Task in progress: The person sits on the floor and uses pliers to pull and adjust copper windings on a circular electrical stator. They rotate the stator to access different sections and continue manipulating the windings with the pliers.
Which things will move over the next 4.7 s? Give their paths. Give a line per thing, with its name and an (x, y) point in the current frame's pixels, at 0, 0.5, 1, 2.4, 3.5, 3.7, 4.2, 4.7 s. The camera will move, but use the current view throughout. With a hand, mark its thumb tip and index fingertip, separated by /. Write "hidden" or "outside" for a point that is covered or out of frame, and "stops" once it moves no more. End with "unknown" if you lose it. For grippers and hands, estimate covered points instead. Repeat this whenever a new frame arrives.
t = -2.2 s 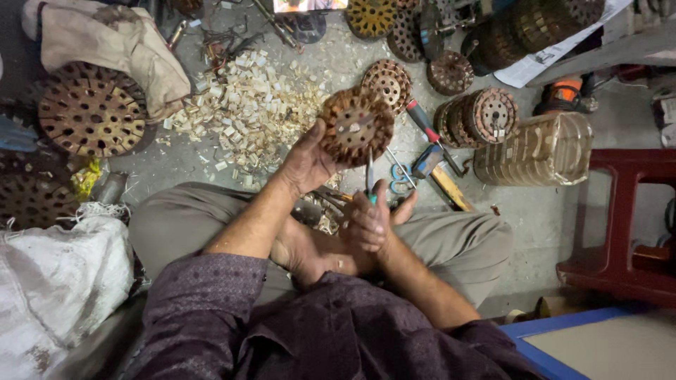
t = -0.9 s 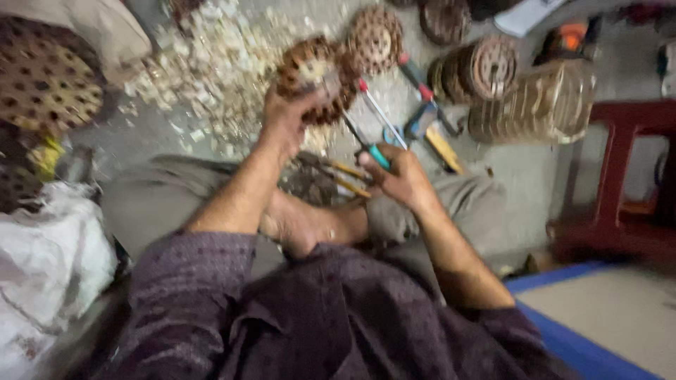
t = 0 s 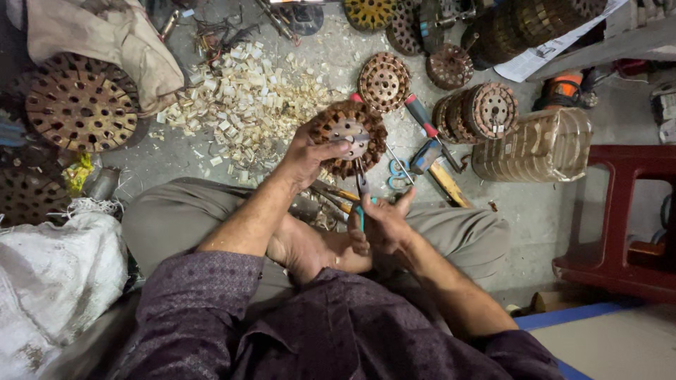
round stator with copper windings: (348, 138) (348, 129) (335, 115) (341, 125) (348, 127) (351, 128) (340, 108) (328, 109)
teal-handled needle-nose pliers: (363, 198) (368, 193) (352, 182) (376, 185) (365, 188) (369, 201) (351, 184) (353, 192)
left hand: (347, 149)/(344, 116) (318, 122)/(343, 116) (337, 127)/(328, 112) (342, 138)/(336, 112) (346, 141)/(342, 112) (345, 142)/(348, 114) (330, 129)/(328, 103) (329, 121)/(309, 107)
right hand: (371, 197)/(361, 226) (384, 183)/(373, 216) (342, 180)/(345, 197) (366, 188)/(372, 202) (364, 189)/(356, 216) (370, 190)/(359, 222) (358, 170)/(339, 190) (356, 198)/(346, 210)

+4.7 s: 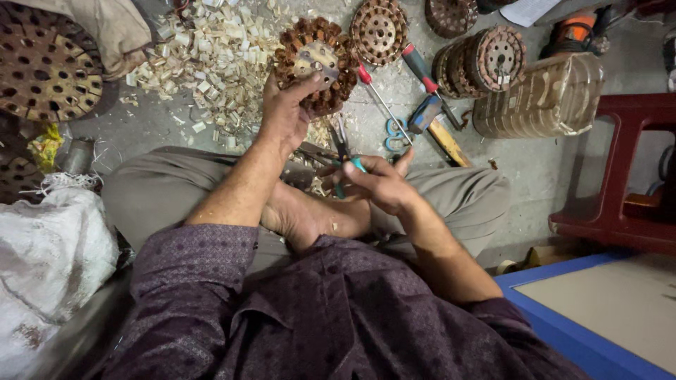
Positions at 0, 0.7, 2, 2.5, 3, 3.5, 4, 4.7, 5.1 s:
round stator with copper windings: (315, 65) (321, 69) (337, 111) (321, 117) (315, 102) (316, 98) (316, 97) (310, 92) (311, 93)
teal-handled needle-nose pliers: (345, 158) (369, 144) (382, 111) (387, 137) (375, 152) (365, 148) (356, 160) (352, 158) (355, 143)
left hand: (316, 79)/(294, 64) (324, 87)/(298, 63) (338, 106)/(319, 82) (274, 87)/(320, 80) (260, 70)/(311, 54) (274, 68)/(308, 48) (306, 82)/(306, 46) (309, 83)/(290, 45) (313, 84)/(288, 45)
right hand: (349, 164)/(339, 178) (359, 153)/(364, 161) (358, 123)/(371, 108) (373, 147)/(375, 139) (367, 167)/(377, 158) (362, 167)/(372, 153) (349, 171)/(359, 179) (341, 165)/(354, 167) (347, 153)/(362, 149)

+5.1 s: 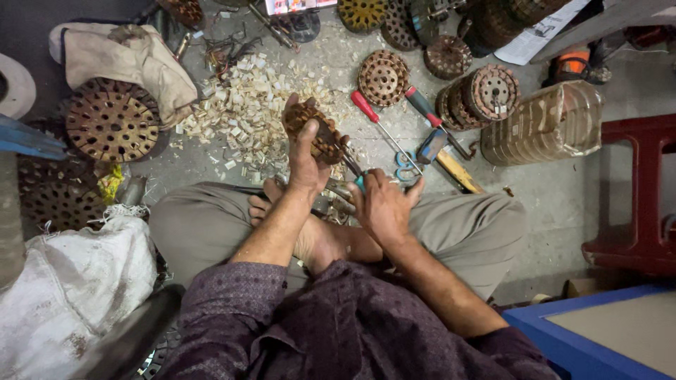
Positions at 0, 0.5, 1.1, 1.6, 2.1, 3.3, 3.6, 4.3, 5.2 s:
round stator with copper windings: (315, 133) (331, 133) (345, 131) (323, 127) (325, 127) (318, 126) (314, 122) (312, 122) (333, 133)
teal-handled needle-nose pliers: (358, 175) (363, 190) (617, 159) (397, 175) (366, 170) (368, 177) (356, 179) (354, 172) (351, 197)
left hand: (314, 126)/(294, 96) (306, 119)/(315, 90) (343, 130)/(348, 118) (298, 115)/(334, 110) (314, 120)/(334, 117) (321, 126)/(320, 105) (327, 130)/(290, 104) (330, 125)/(289, 96) (304, 120)/(343, 109)
right hand: (351, 185)/(366, 181) (382, 178)/(373, 201) (609, 173)/(616, 168) (403, 199)/(404, 179) (373, 188)/(378, 178) (364, 192)/(377, 187) (348, 186)/(348, 202) (346, 180)/(357, 169) (371, 190)/(368, 221)

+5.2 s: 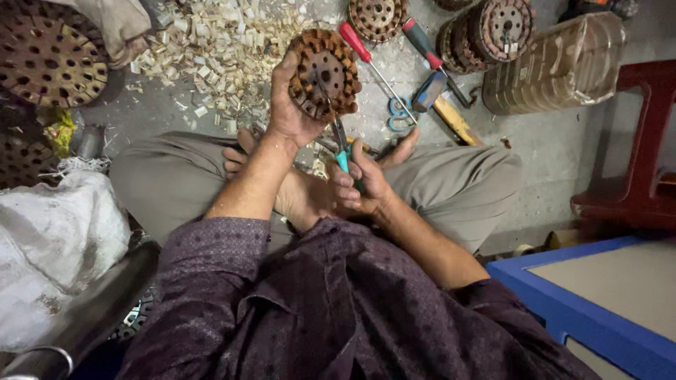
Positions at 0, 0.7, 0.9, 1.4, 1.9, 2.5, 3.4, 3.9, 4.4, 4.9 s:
round stator with copper windings: (322, 75) (298, 69) (301, 67) (298, 56) (297, 66) (303, 67) (295, 69) (310, 66) (294, 70) (287, 68)
teal-handled needle-nose pliers: (342, 151) (632, 126) (613, 123) (584, 123) (368, 115) (359, 113) (342, 132) (352, 132) (578, 106) (600, 108)
left hand: (287, 57)/(335, 45) (257, 45)/(293, 35) (265, 48)/(301, 32) (261, 23)/(301, 27) (274, 43)/(298, 32) (284, 54)/(284, 21) (296, 61)/(302, 55) (319, 70)/(283, 14) (260, 49)/(289, 46) (242, 46)/(293, 34)
right hand: (364, 143)/(361, 177) (610, 132)/(628, 115) (610, 146)/(616, 145) (563, 137)/(573, 132) (370, 133)/(373, 119) (364, 130)/(368, 117) (332, 144)/(348, 145) (355, 117)/(345, 141) (561, 109)/(562, 115) (584, 132)/(597, 119)

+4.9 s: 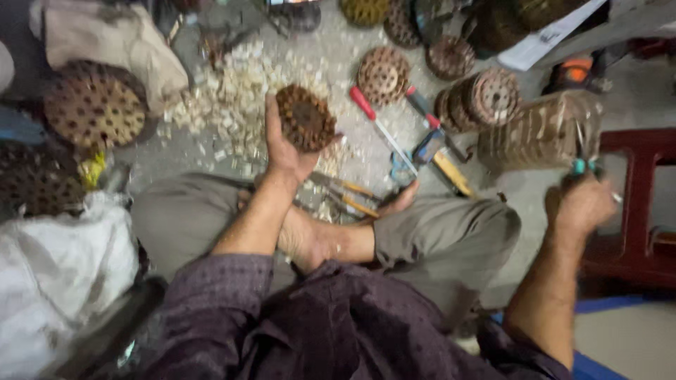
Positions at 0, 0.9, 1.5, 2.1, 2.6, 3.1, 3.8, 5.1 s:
round stator with copper windings: (303, 118) (320, 119) (315, 115) (313, 117) (313, 120) (321, 118) (313, 123) (320, 124)
teal-handled needle-nose pliers: (584, 165) (367, 158) (363, 165) (363, 169) (350, 179) (358, 175) (612, 164) (370, 161)
left hand: (267, 99)/(310, 91) (296, 103)/(326, 101) (295, 100)/(316, 97) (294, 101)/(314, 98) (302, 105)/(317, 106) (326, 118)/(317, 95) (289, 102)/(315, 99) (296, 101)/(330, 104)
right hand: (572, 186)/(582, 174) (383, 177)/(379, 160) (361, 183)/(372, 173) (361, 187)/(371, 175) (340, 188)/(350, 193) (354, 169)/(354, 186) (600, 183)/(614, 186) (382, 177)/(381, 162)

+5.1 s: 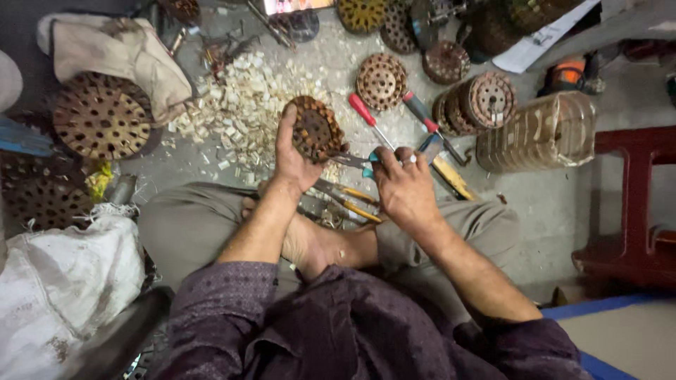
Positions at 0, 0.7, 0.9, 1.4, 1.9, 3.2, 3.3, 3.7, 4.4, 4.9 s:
teal-handled needle-nose pliers: (365, 164) (360, 169) (358, 163) (360, 168) (357, 162) (590, 167) (591, 163) (447, 160) (366, 161) (356, 166)
left hand: (289, 108)/(323, 109) (294, 108)/(317, 107) (293, 107)/(315, 106) (286, 109)/(312, 103) (294, 109)/(316, 106) (279, 102)/(313, 102) (278, 103)/(315, 101) (272, 100)/(325, 102) (290, 108)/(328, 107) (282, 108)/(311, 103)
right hand: (378, 179)/(377, 164) (362, 189)/(372, 179) (365, 181)/(369, 168) (361, 188)/(370, 178) (370, 183)/(372, 175) (593, 182)/(608, 176) (589, 182)/(602, 176) (456, 181)/(460, 163) (381, 179)/(378, 168) (358, 187)/(367, 180)

